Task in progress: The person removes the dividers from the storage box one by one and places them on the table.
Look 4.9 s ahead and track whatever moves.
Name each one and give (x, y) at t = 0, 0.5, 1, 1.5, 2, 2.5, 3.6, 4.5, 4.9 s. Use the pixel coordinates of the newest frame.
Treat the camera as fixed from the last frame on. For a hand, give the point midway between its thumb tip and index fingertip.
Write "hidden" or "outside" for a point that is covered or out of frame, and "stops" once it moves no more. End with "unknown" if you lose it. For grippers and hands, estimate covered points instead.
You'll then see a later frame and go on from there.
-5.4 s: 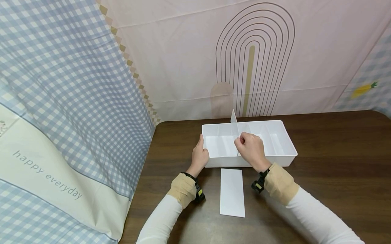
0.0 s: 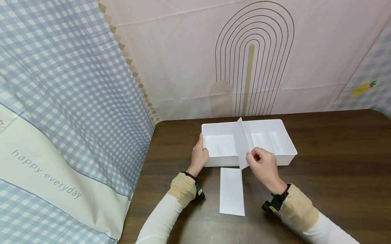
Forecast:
white rectangular plastic divider: (242, 143) (243, 146) (244, 146) (245, 148) (245, 150) (246, 153) (247, 158) (247, 162) (248, 163)
right hand: (252, 157) (254, 159) (255, 160) (256, 163) (258, 165) (258, 167) (258, 173) (260, 177) (260, 180)

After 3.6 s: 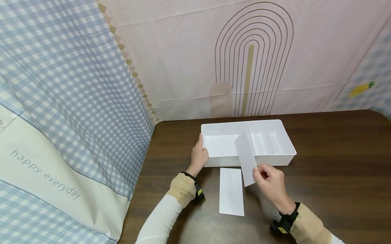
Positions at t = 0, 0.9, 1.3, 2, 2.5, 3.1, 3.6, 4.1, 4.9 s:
white rectangular plastic divider: (246, 158) (247, 162) (247, 163) (249, 167) (249, 170) (251, 175) (252, 177) (254, 180) (254, 182)
right hand: (258, 173) (259, 177) (260, 180) (262, 184) (264, 187) (266, 191) (267, 193) stops

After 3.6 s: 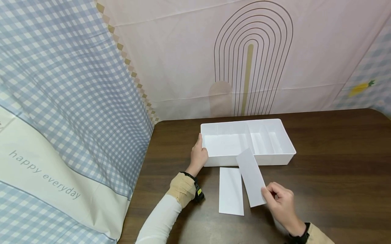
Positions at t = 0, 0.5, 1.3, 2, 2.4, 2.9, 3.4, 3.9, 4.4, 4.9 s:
white rectangular plastic divider: (252, 177) (253, 179) (253, 182) (253, 184) (253, 185) (254, 186) (256, 185) (257, 186) stops
right hand: (267, 193) (266, 194) (266, 194) (266, 196) (267, 197) (268, 198) (270, 198) (271, 201) (273, 203) (274, 205)

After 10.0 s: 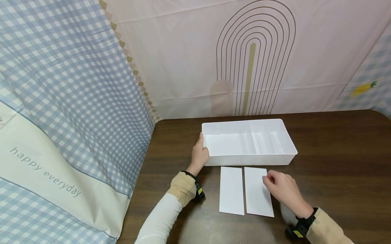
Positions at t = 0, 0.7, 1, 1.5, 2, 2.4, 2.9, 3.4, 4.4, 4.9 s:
right hand: (268, 180) (268, 176) (268, 172) (269, 167) (268, 160) (266, 157) (265, 153) (262, 151) (258, 147) (256, 146)

